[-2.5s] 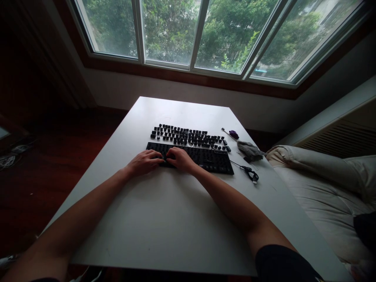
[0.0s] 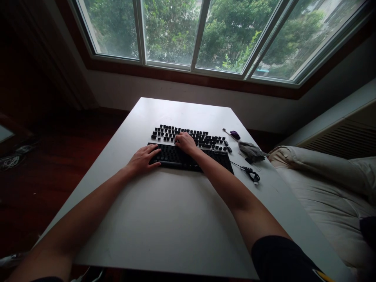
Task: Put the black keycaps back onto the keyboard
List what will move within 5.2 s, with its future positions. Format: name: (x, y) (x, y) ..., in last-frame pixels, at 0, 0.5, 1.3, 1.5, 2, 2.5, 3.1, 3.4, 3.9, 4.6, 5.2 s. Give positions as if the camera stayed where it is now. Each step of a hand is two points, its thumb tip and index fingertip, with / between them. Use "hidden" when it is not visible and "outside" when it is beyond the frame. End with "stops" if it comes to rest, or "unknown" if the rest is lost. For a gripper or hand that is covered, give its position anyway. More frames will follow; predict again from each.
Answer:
black keycap: (176, 142) (173, 151) (169, 159) (169, 160) (170, 160) (171, 161) (170, 161) hidden hidden hidden hidden
black keycap: hidden hidden hidden hidden hidden hidden hidden hidden (182, 143) (180, 142) (175, 159)
left hand: (160, 164)/(162, 150) (160, 165)/(167, 156) (159, 167)/(168, 160) (159, 167)/(168, 160) (160, 167)/(168, 160) (160, 166)/(167, 158) (160, 165)/(163, 154) (160, 164)/(161, 151) (158, 164)/(160, 149) (156, 162)/(158, 144) (157, 163)/(160, 145)
right hand: (176, 144)/(176, 142) (174, 153)/(174, 151) (172, 160)/(172, 158) (171, 161)/(171, 159) (173, 161)/(171, 159) (172, 161)/(171, 159) (171, 160)/(172, 160) (171, 160)/(171, 160) (182, 143)/(180, 141) (181, 143)/(179, 140) (176, 162)/(175, 159)

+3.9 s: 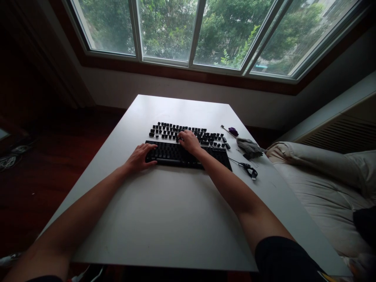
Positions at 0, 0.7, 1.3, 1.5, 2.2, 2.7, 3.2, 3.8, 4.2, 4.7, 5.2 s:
black keycap: (180, 140) (178, 139) (172, 156) (172, 157) (173, 159) (173, 160) hidden hidden hidden hidden hidden
black keycap: hidden hidden hidden hidden hidden hidden (183, 141) (181, 139) (177, 152) (176, 158) (176, 159)
right hand: (180, 141)/(178, 138) (179, 140)/(177, 138) (174, 159)/(173, 156) (174, 159)/(172, 156) (175, 158)/(174, 157) (175, 158)/(173, 158) (183, 140)/(183, 140) (182, 139)/(181, 138) (178, 155)/(178, 154) (178, 159)/(178, 158) (178, 159)/(178, 158)

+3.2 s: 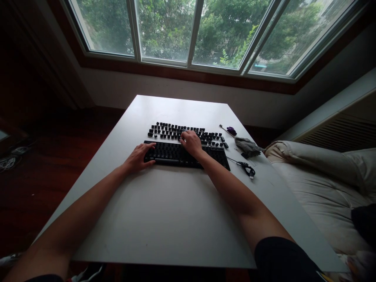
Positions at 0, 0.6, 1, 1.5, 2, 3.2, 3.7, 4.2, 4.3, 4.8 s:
black keycap: (181, 140) (179, 139) (175, 152) (174, 157) (174, 159) hidden hidden hidden hidden hidden
black keycap: hidden hidden hidden hidden hidden (183, 139) (182, 140) (178, 157) stops
right hand: (181, 140)/(180, 139) (179, 139)/(179, 138) (176, 154)/(176, 153) (176, 158)/(176, 157) (176, 158)/(176, 157) (184, 142)/(183, 138) (183, 141)/(183, 140) (181, 158)/(180, 157) stops

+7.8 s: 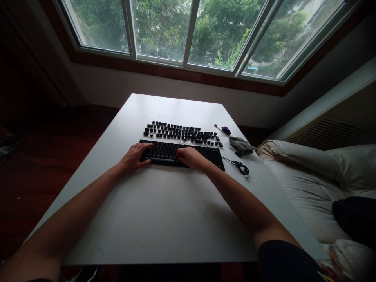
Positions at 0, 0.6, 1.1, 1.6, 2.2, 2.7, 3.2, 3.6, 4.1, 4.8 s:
black keycap: hidden (195, 141) (193, 140) (189, 143) (180, 156) (180, 156) (181, 155) hidden hidden hidden
black keycap: hidden hidden hidden hidden hidden hidden hidden (201, 140) (200, 139) (193, 141)
left hand: (150, 160)/(153, 145) (149, 160)/(153, 145) (149, 160)/(153, 145) (148, 159)/(153, 144) (161, 161)/(163, 150) (162, 159)/(164, 148) (162, 159)/(165, 149) stops
right hand: (180, 159)/(179, 159) (196, 142)/(194, 142) (194, 142)/(193, 139) (192, 144)/(189, 142) (183, 157)/(182, 156) (182, 156)/(182, 156) (185, 152)/(184, 151) (203, 141)/(201, 140) (200, 141)/(200, 140) (194, 142)/(192, 142)

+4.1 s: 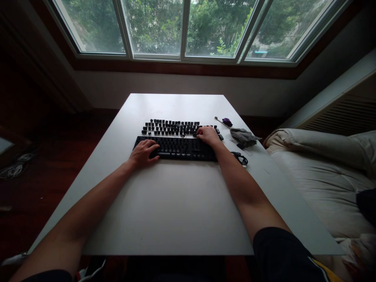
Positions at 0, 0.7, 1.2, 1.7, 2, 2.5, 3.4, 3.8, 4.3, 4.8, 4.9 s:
black keycap: (197, 134) (188, 136) (183, 141) (185, 147) (185, 149) (185, 151) (185, 153) hidden hidden hidden hidden
black keycap: hidden hidden hidden hidden hidden hidden hidden hidden (205, 135) (195, 141) (191, 145)
right hand: (198, 136)/(198, 135) (189, 138)/(187, 137) (186, 145)/(186, 140) (188, 149)/(185, 147) (189, 152)/(185, 150) (188, 154)/(185, 152) (187, 153)/(185, 153) (202, 136)/(200, 136) (207, 137)/(205, 135) (197, 143)/(195, 142) (193, 147)/(191, 146)

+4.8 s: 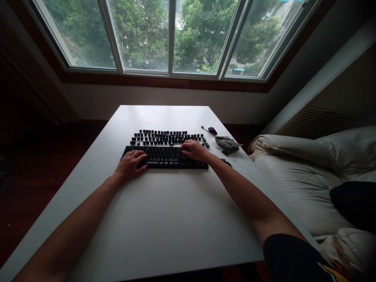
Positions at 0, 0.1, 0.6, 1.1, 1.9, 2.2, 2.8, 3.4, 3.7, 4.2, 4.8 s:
black keycap: (182, 150) (177, 153) (185, 159) (186, 160) (186, 160) (186, 161) hidden hidden hidden hidden hidden
black keycap: hidden hidden hidden hidden hidden hidden hidden (196, 143) (196, 144) (195, 152) (195, 160)
right hand: (183, 151)/(181, 150) (180, 155)/(178, 154) (188, 160)/(186, 159) (188, 162)/(187, 162) (188, 161)/(187, 161) (188, 161)/(187, 161) (197, 148)/(195, 149) (198, 146)/(197, 144) (198, 146)/(197, 145) (198, 154)/(197, 153) (198, 162)/(197, 161)

